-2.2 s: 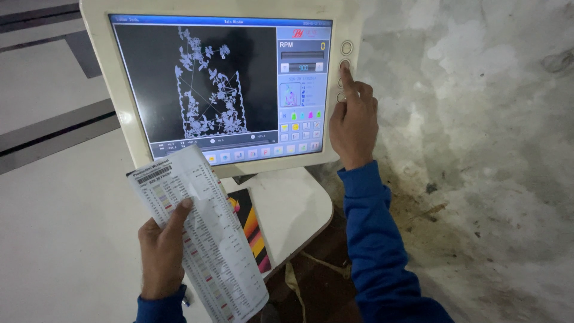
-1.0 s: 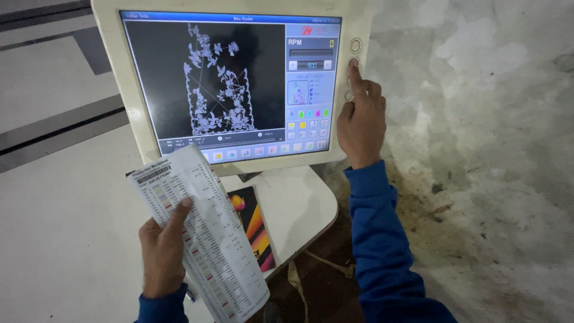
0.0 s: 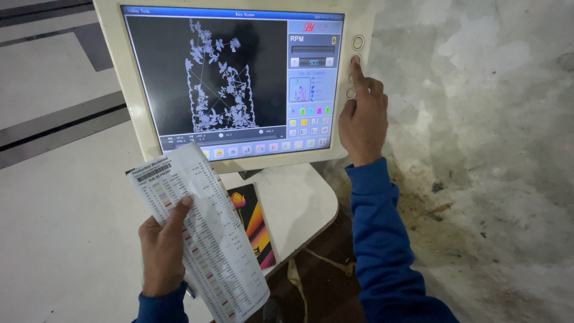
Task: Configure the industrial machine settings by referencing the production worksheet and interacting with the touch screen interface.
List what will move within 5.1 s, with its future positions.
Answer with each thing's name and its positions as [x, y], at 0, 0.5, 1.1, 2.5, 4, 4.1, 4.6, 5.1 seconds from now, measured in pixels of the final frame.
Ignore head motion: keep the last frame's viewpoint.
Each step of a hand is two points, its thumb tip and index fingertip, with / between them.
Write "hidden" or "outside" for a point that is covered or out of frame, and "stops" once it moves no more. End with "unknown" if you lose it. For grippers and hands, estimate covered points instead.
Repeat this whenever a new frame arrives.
right hand: [357, 100]/[358, 61] [357, 101]/[358, 61] [356, 104]/[359, 64] [308, 129]/[311, 102] [274, 142]/[270, 126] [271, 147]/[268, 132] [276, 169]/[274, 155] [311, 152]/[309, 140]

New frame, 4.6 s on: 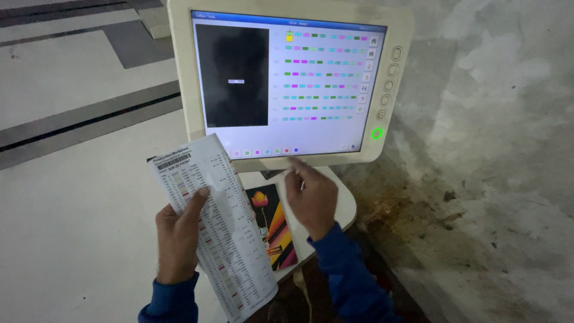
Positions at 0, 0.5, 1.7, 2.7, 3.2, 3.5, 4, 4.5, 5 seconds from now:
printed production worksheet: [217, 225] [216, 226] [240, 215] [260, 209] [256, 210] stops
left hand: [204, 191]/[212, 189] [204, 193]/[209, 188] [232, 184]/[237, 182] [255, 176]/[263, 174] [252, 176]/[256, 172] [247, 177]/[253, 174] stops
right hand: [291, 170]/[289, 157] [326, 156]/[324, 144] [366, 118]/[377, 97] [368, 121]/[378, 100] stops

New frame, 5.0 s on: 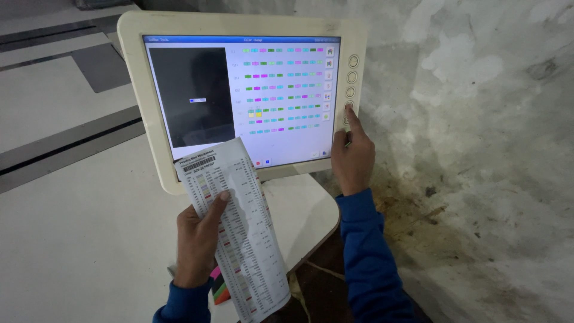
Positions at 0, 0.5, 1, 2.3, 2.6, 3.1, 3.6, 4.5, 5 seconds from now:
left hand: [226, 197]/[231, 192] [226, 197]/[231, 193] [224, 197]/[231, 192] [227, 184]/[235, 198] [224, 196]/[230, 191] stops
right hand: [345, 132]/[350, 109] [344, 131]/[351, 107] [345, 131]/[350, 109] [340, 135]/[350, 108] [338, 133]/[353, 108] [339, 132]/[354, 107] [348, 109]/[353, 92] [351, 109]/[353, 91] [346, 114]/[353, 95]

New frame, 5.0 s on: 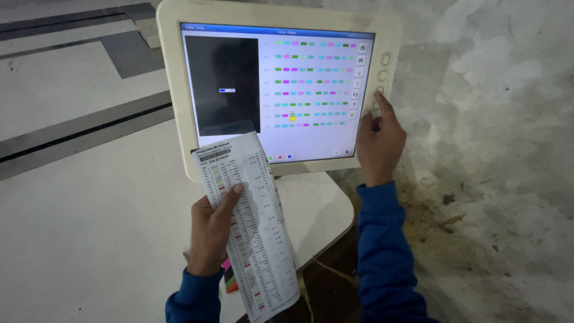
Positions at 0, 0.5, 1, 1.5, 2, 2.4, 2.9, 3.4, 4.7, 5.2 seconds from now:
left hand: [239, 189]/[245, 184] [235, 181]/[243, 195] [234, 180]/[242, 194] [234, 181]/[242, 194] [235, 183]/[242, 196] [236, 192]/[242, 188] [237, 192]/[243, 187] [239, 192]/[245, 187] [240, 191]/[246, 186] [242, 176]/[247, 191]
right hand: [369, 114]/[379, 94] [287, 122]/[282, 99] [295, 115]/[290, 95] [304, 110]/[298, 88] [307, 112]/[302, 90] [306, 110]/[309, 84] [311, 111]/[314, 87] [320, 112]/[320, 92] [332, 104]/[335, 85] [294, 154]/[288, 145]

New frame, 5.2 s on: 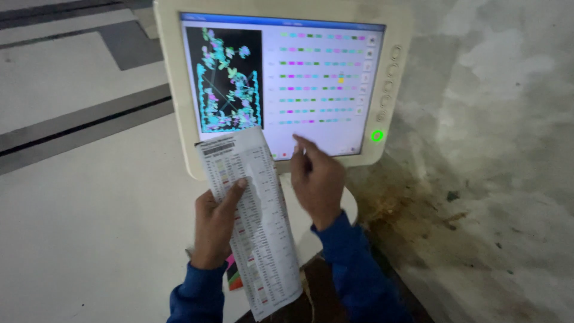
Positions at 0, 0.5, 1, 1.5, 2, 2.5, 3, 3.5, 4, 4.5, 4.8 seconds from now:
printed production worksheet: [254, 220] [248, 220] [246, 216] [248, 218] [243, 225] [242, 232] [237, 237] [235, 240] [231, 240] [222, 240] [220, 239]
left hand: [245, 171]/[250, 187] [242, 175]/[248, 189] [220, 175]/[243, 167] [225, 175]/[247, 185] [236, 170]/[241, 193] [239, 169]/[242, 201] [223, 188]/[233, 197] [223, 182]/[232, 210] [217, 180]/[225, 205] [206, 181]/[215, 203] [204, 183]/[215, 206]
right hand: [299, 149]/[293, 139] [248, 197]/[223, 170] [241, 201]/[219, 171] [259, 193]/[249, 166] [250, 202]/[244, 174] [248, 210]/[241, 182] [243, 217]/[245, 196] [267, 189]/[263, 171] [279, 173]/[277, 158] [263, 192]/[257, 175] [223, 206]/[210, 188]

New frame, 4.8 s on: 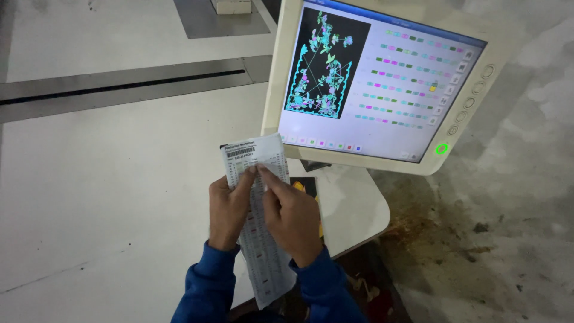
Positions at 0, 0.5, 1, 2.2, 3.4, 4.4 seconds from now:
left hand: [257, 161]/[262, 186] [246, 157]/[255, 180] [247, 158]/[258, 180] stops
right hand: [270, 188]/[260, 168] [289, 171]/[287, 152] [281, 176]/[277, 158] [299, 161]/[299, 144] [276, 186]/[260, 165] [279, 171]/[279, 151]

